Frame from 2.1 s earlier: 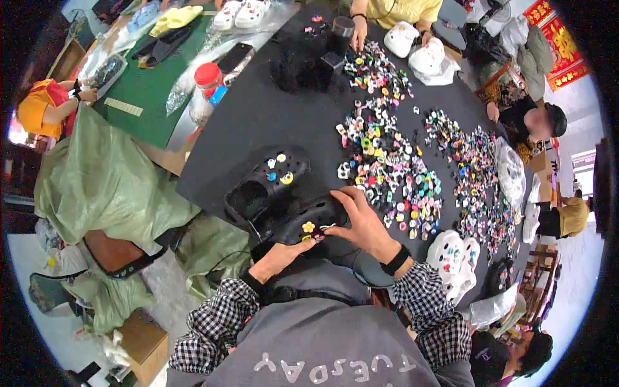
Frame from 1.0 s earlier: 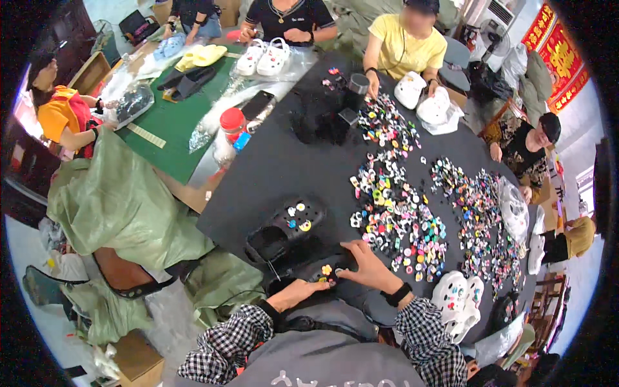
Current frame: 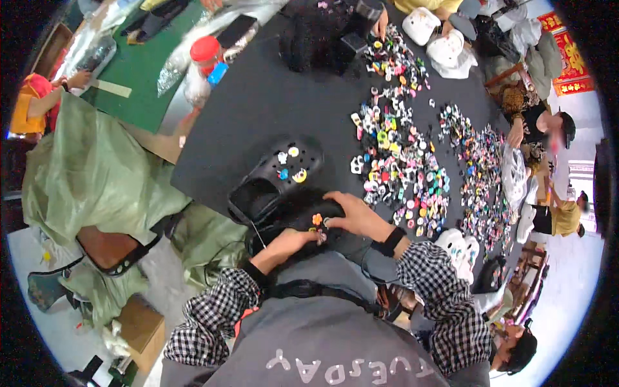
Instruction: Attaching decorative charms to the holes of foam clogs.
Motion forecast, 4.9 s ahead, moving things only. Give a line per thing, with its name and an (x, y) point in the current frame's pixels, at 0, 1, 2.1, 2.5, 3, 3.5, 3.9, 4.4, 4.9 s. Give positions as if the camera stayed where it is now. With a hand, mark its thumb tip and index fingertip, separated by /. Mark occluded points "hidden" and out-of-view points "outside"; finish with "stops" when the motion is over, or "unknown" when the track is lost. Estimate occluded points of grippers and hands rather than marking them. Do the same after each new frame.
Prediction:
small white-rimmed charm: (327, 222) (331, 224) (337, 236) (338, 235) (333, 236) (332, 234) (331, 229) (330, 221) (326, 225)
left hand: (323, 235)/(322, 237) (320, 237)/(324, 232) (324, 246)/(330, 230) (325, 247)/(330, 227) (322, 246)/(326, 228) (315, 243)/(320, 232) (321, 242)/(325, 229) (318, 238)/(319, 233) (317, 241)/(321, 234)
right hand: (329, 223)/(328, 197) (334, 227)/(338, 200) (344, 239)/(349, 237) (344, 237)/(350, 236) (340, 240)/(344, 237) (339, 238)/(345, 238) (338, 229)/(345, 227) (337, 222)/(340, 215) (330, 227)/(329, 192)

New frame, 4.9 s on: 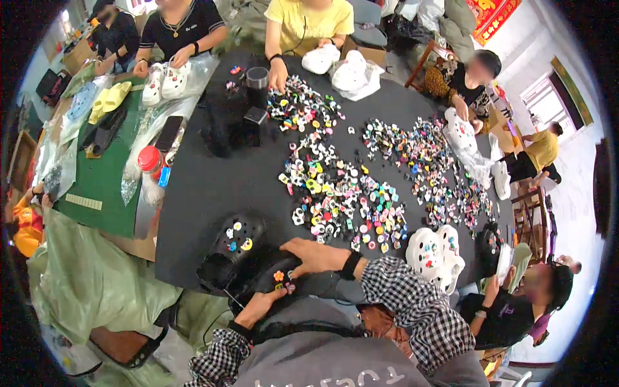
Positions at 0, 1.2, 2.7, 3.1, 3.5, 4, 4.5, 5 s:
black foam clog with flower charm: (271, 274) (275, 273) (274, 275) (272, 267) (269, 259) (271, 259) (272, 258) (267, 266)
small white-rimmed charm: (290, 275) (292, 274) (293, 271) (293, 264) (285, 247) hidden hidden hidden
left hand: (287, 291)/(289, 284) (291, 289)/(288, 280) (293, 287)/(293, 291) (288, 280)/(292, 280) (283, 276)/(289, 264) (282, 271)/(287, 260) (282, 264)/(285, 260) (284, 280)/(281, 267)
right hand: (293, 276)/(283, 247) (294, 273)/(287, 249) (293, 271)/(287, 247) (294, 269)/(291, 242) (292, 258)/(289, 234) stops

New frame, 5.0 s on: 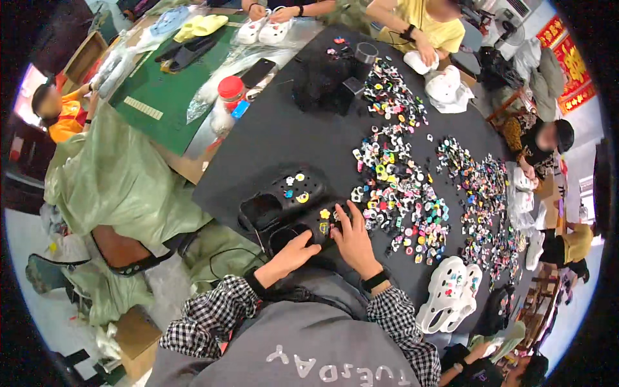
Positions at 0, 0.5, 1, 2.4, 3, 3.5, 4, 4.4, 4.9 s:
black foam clog with flower charm: (309, 228) (312, 232) (323, 225) (331, 216) (327, 179) (334, 183) (337, 182) (346, 171) (340, 162)
black foam clog with blue and yellow charms: (282, 198) (282, 198) (282, 198) (289, 204) (276, 186) (285, 187) (286, 190) (291, 197) (284, 196)
left hand: (319, 248)/(320, 236) (273, 233)/(284, 226) (273, 240)/(279, 226) (259, 240)/(257, 220) (273, 238)/(255, 206) (272, 237)/(258, 204) (232, 196)/(234, 189) (240, 192)/(242, 186) (242, 195)/(244, 187)
right hand: (333, 231)/(340, 206) (335, 230)/(342, 207) (277, 257)/(277, 248) (287, 246)/(285, 229) (299, 223)/(291, 216) (291, 243)/(293, 218) (308, 225)/(302, 218) (320, 218)/(314, 212) (314, 214)/(307, 201)

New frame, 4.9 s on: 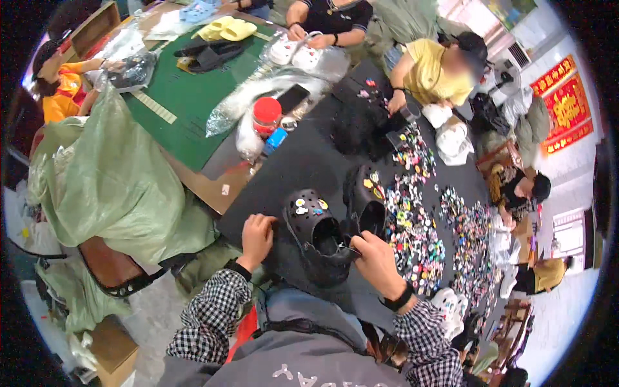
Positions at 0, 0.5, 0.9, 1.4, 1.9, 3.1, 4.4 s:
black foam clog with flower charm: (366, 205) (259, 222) (236, 84) (237, 75) (237, 75) (237, 75) hidden
black foam clog with blue and yellow charms: (315, 234) (210, 210) (189, 97) (205, 84) (205, 84) (205, 84) hidden
pair of white foam clogs: (450, 312) (450, 312) (450, 312) (450, 312) (450, 312) (434, 315) (276, 102)
left hand: (270, 228)/(273, 221) (277, 230)/(277, 220) (278, 232)/(279, 225) (277, 232)/(277, 223) (261, 224)/(264, 219) (261, 262)/(262, 253) (272, 228)/(272, 221)
right hand: (359, 256)/(355, 246) (243, 205)/(233, 185) (202, 88)/(203, 74) (264, 222)/(252, 211) (371, 301)/(371, 285) (432, 333)/(445, 328) (295, 109)/(287, 109)

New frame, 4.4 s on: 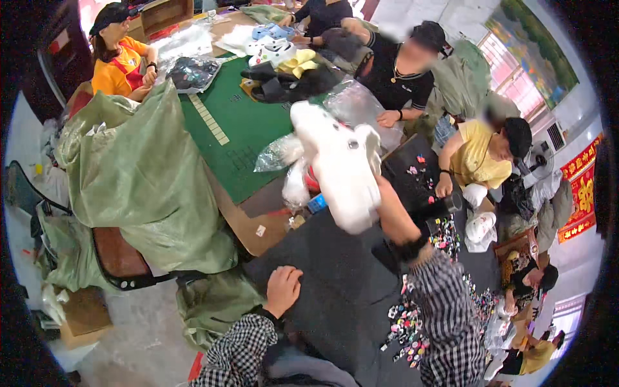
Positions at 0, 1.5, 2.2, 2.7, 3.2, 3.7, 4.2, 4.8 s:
pair of white foam clogs: (339, 164) (317, 117) stops
clear plastic bag: hidden hidden hidden hidden (219, 305) (219, 324) (219, 349) (319, 334)
pair of teal foam clogs: hidden hidden hidden hidden (215, 305) (214, 320) (214, 342) (315, 335)
left hand: (298, 281)/(300, 274) (256, 373)/(258, 374) (221, 346)/(223, 342) (220, 334)/(212, 327) (202, 315)/(197, 308) (203, 327)/(202, 327) (188, 341)/(192, 335) (258, 325)/(270, 311)
right hand: (361, 184)/(351, 180) outside outside (223, 326)/(230, 320) (217, 317)/(220, 317) (218, 321)/(220, 326) (218, 366)/(225, 372) (361, 382)/(352, 381)

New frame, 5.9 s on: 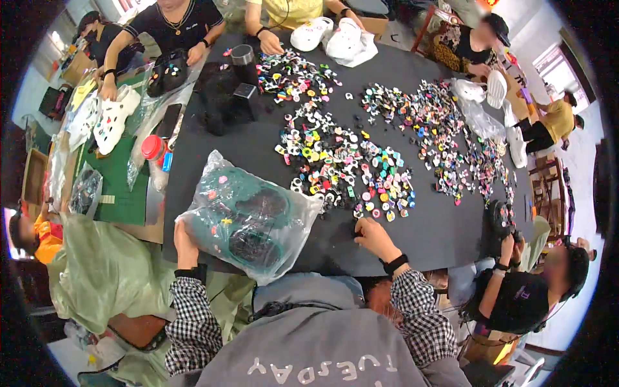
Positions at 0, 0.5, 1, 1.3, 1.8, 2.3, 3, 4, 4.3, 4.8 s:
clear plastic bag: (251, 219) (249, 220) (249, 220) (248, 219) (252, 219) (247, 216) (250, 214) (245, 214) (232, 219) (209, 226)
pair of teal foam clogs: (248, 221) (246, 220) (245, 220) (244, 220) (246, 222) (245, 216) (247, 215) (248, 216) (254, 226) (266, 238)
left hand: (181, 219)/(188, 213) (183, 218)/(191, 213) (182, 219)/(190, 214) (183, 219)/(191, 214) (186, 217)/(194, 213) (186, 219)/(192, 214) (183, 224)/(190, 218) (200, 185)/(211, 183) (177, 200)/(185, 199) (155, 213)/(160, 211)
right hand: (357, 240)/(360, 230) (345, 197)/(345, 183) (343, 193)/(336, 186) (295, 196)/(281, 189) (340, 178)/(335, 169) (289, 252)/(273, 242) (276, 239)/(277, 232) (277, 232)/(280, 226) (270, 238)/(270, 229) (289, 249)/(291, 241)

